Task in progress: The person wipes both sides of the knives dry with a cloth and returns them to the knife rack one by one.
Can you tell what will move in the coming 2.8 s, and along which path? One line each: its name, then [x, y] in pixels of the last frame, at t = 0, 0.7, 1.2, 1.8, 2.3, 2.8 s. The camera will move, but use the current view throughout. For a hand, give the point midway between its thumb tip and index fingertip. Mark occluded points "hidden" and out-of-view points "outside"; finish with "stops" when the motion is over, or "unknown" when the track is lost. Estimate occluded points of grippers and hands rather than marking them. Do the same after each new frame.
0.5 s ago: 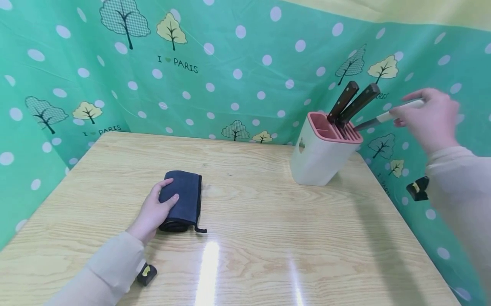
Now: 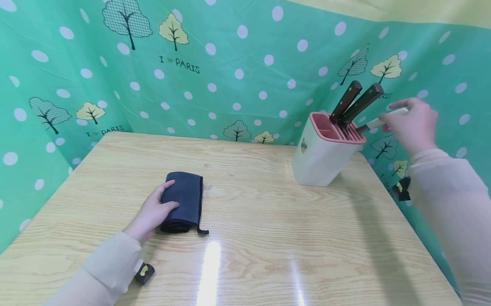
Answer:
white-handled knife: [378, 122] [373, 125] [372, 128] [371, 131] [371, 124] [367, 118]
right hand: [384, 106] [374, 112] [373, 116] [370, 119] [371, 112] [371, 108]

